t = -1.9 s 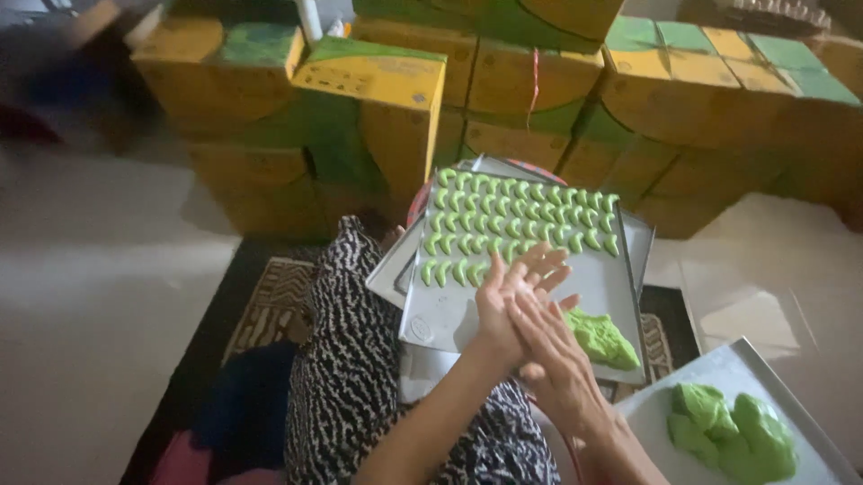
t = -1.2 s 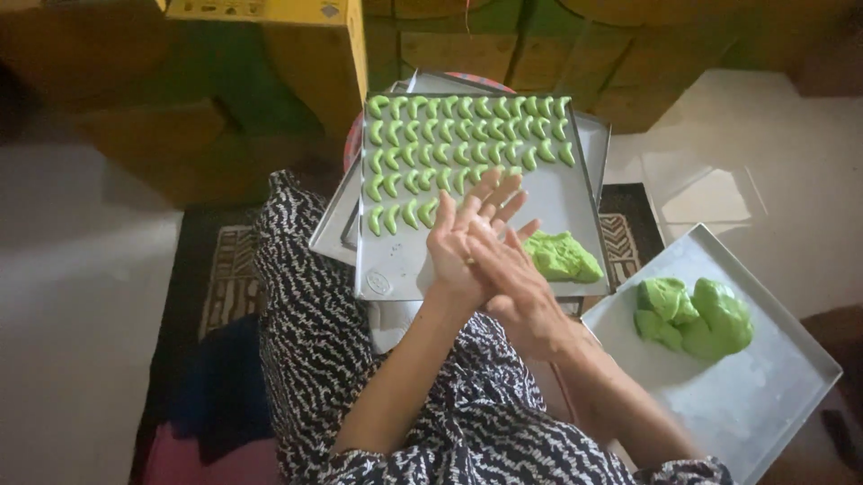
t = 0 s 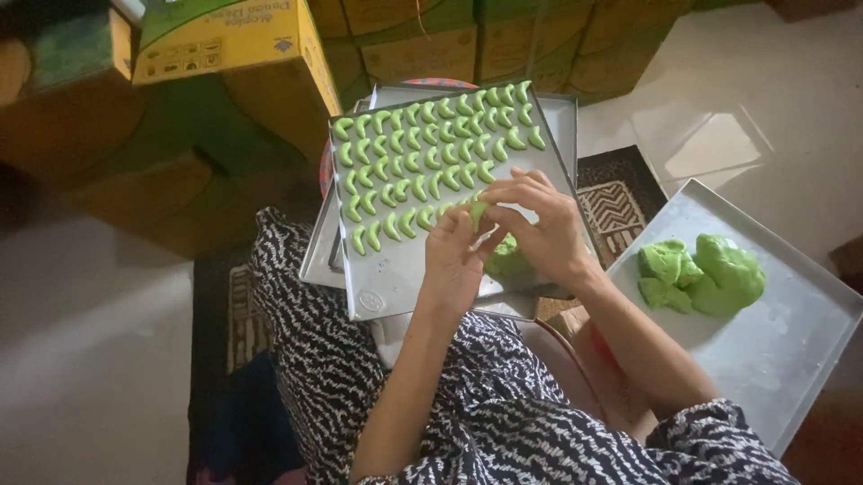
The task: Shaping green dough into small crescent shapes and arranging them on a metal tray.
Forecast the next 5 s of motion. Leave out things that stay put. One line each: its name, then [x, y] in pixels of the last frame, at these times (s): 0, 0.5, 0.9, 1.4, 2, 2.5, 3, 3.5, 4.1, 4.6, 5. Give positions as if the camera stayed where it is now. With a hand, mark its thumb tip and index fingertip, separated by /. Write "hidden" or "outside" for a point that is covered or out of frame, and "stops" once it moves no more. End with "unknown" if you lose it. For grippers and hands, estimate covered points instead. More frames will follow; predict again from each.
small green dough crescent: [479, 213] [497, 194] stops
small green dough crescent: hidden hidden hidden hidden hidden hidden hidden [500, 217] [491, 210] [485, 214] [479, 217]
left hand: [462, 208]/[472, 217] [419, 205]/[429, 191] [418, 207]/[427, 194] [414, 206]/[425, 191] [433, 207]/[436, 195] [445, 212]/[448, 199] [455, 213]/[458, 199] [495, 223]/[495, 200] [493, 229]/[482, 200] [494, 222]/[481, 203] [478, 222]/[479, 223]
right hand: [483, 210]/[483, 199] [499, 189]/[498, 184] [495, 191]/[493, 187] [517, 173]/[512, 174] [490, 253]/[488, 251] [498, 266]/[497, 259] [512, 245]/[497, 234] [504, 222]/[507, 211] [497, 219]/[500, 201] [490, 220]/[492, 207] [480, 236]/[478, 205]

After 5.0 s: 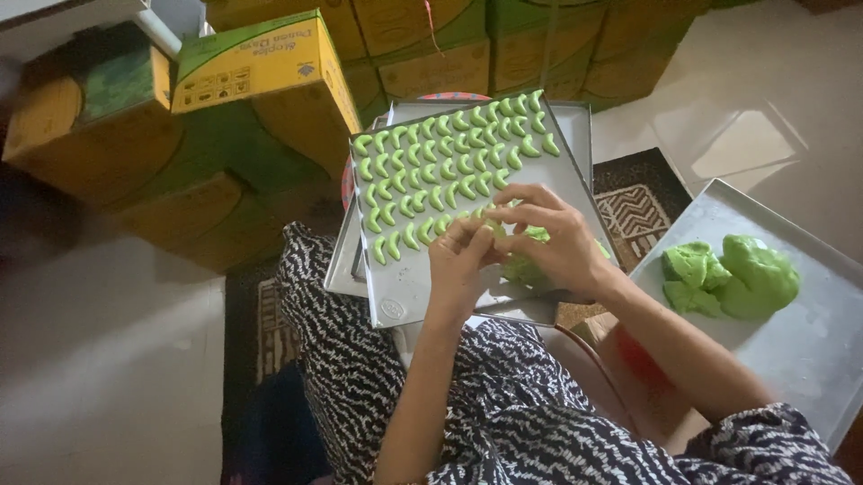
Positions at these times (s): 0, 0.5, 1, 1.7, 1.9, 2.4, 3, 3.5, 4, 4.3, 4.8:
small green dough crescent: [491, 226] [504, 232] [509, 235] [506, 234] [503, 234] [502, 236] [498, 235] hidden hidden hidden hidden
left hand: [490, 231]/[492, 232] [499, 234]/[508, 232] [505, 233]/[507, 234] [502, 234]/[504, 220] [501, 236]/[501, 214] [496, 233]/[507, 227] [490, 229]/[502, 243] [396, 219]/[442, 183] [401, 223]/[451, 187] [400, 224]/[449, 186] [393, 216]/[445, 178]
right hand: [492, 244]/[489, 214] [499, 250]/[493, 226] [519, 230]/[515, 226] [535, 251]/[531, 244] [537, 241]/[531, 224] [508, 238]/[506, 228] [493, 240]/[497, 225] [458, 316]/[441, 268] [466, 314]/[440, 255] [462, 324]/[435, 266] [468, 311]/[439, 256]

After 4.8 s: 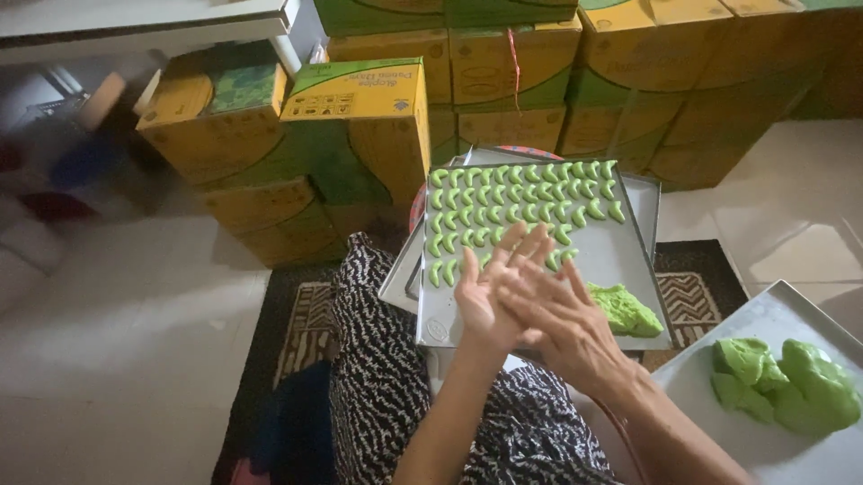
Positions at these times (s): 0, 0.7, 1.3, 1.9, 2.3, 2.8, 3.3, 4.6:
small green dough crescent: hidden hidden [505, 296] [521, 304] [550, 270] [560, 269] [560, 270] [583, 237]
left hand: [463, 246]/[516, 221] [454, 247]/[509, 220] [467, 255]/[519, 233] [471, 252]/[525, 230] [528, 267]/[547, 263] [545, 272]/[549, 265] [552, 277]/[553, 265] [525, 263]/[529, 253]
right hand: [521, 345]/[501, 289] [518, 364]/[491, 292] [524, 350]/[506, 278] [522, 317]/[518, 290] [557, 274]/[556, 261] [562, 271]/[566, 259] [569, 270]/[568, 263] [576, 287]/[564, 276]

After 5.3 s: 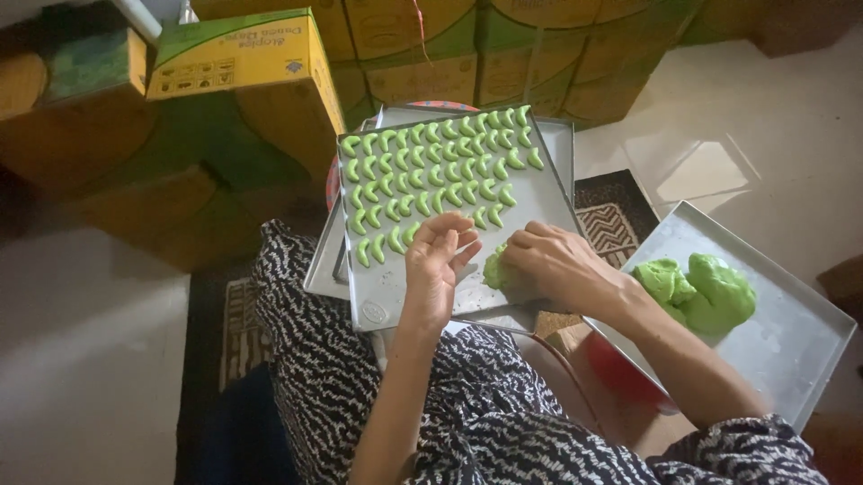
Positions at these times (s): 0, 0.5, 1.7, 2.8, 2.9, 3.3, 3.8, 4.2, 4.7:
small green dough crescent: hidden hidden [508, 218] [496, 226] [494, 226] [499, 231] [491, 235] stops
left hand: [452, 230]/[455, 217] [452, 230]/[455, 218] [499, 230]/[504, 201] [493, 234]/[504, 213] [488, 230]/[497, 216] [494, 231]/[504, 219] [483, 232]/[484, 218] [480, 228]/[488, 217] [484, 228]/[497, 224]
right hand: [533, 281]/[515, 266] [541, 265]/[516, 263] [514, 230]/[515, 207] [499, 231]/[503, 212] [489, 245]/[499, 199] [492, 244]/[492, 225] [529, 227]/[524, 224] [519, 252]/[519, 239] [487, 241]/[488, 228]

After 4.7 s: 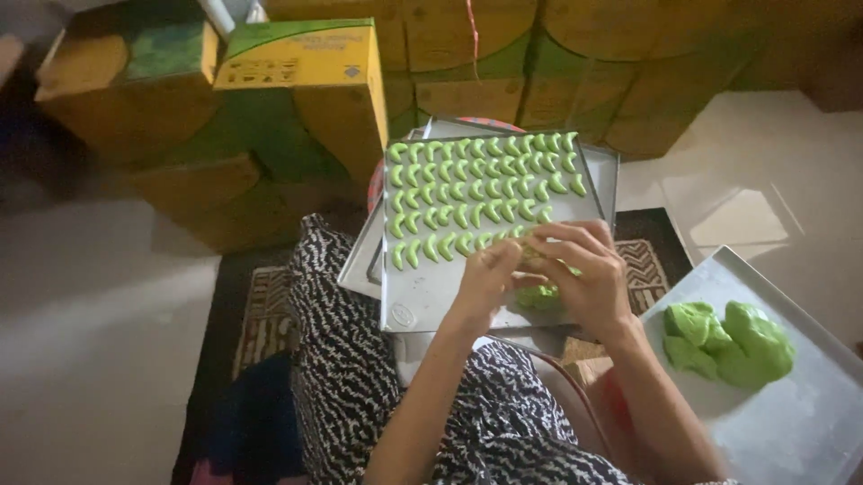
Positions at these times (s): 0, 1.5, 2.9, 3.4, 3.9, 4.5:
small green dough crescent: [527, 248] hidden [475, 287] hidden hidden [484, 290]
left hand: [522, 245]/[534, 243] [446, 227]/[495, 206] [432, 213]/[475, 208] [418, 222]/[470, 191] [433, 219]/[475, 209] [435, 227]/[484, 200]
right hand: [527, 258]/[530, 245] [478, 320]/[468, 262] [487, 334]/[467, 263] [494, 354]/[465, 277] [494, 358]/[468, 282] [486, 306]/[478, 264]

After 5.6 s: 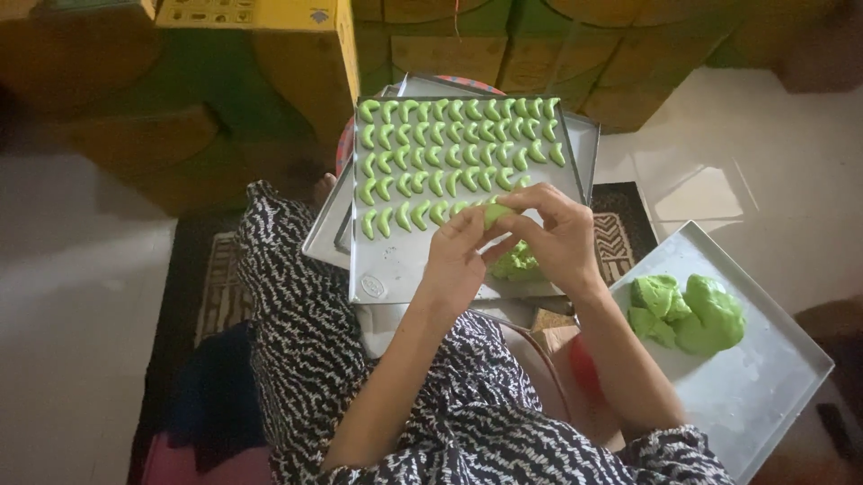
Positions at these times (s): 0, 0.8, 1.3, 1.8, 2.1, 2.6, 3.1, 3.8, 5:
small green dough crescent: [496, 214] [547, 177] [510, 231] [498, 223] [485, 223] [503, 234] [496, 231] [501, 232] [552, 179]
left hand: [478, 209]/[494, 214] [461, 203]/[475, 194] [498, 230]/[502, 222] [494, 221]/[494, 209] [476, 212]/[485, 206] [489, 228]/[485, 203] [492, 231]/[485, 204] [500, 234]/[487, 197] [483, 237]/[489, 234]
right hand: [503, 216]/[507, 202] [546, 185]/[555, 169] [499, 247]/[499, 229] [524, 216]/[525, 215] [532, 257]/[526, 245] [501, 248]/[500, 217] [494, 239]/[493, 221] [500, 246]/[498, 209] [551, 180]/[554, 168]

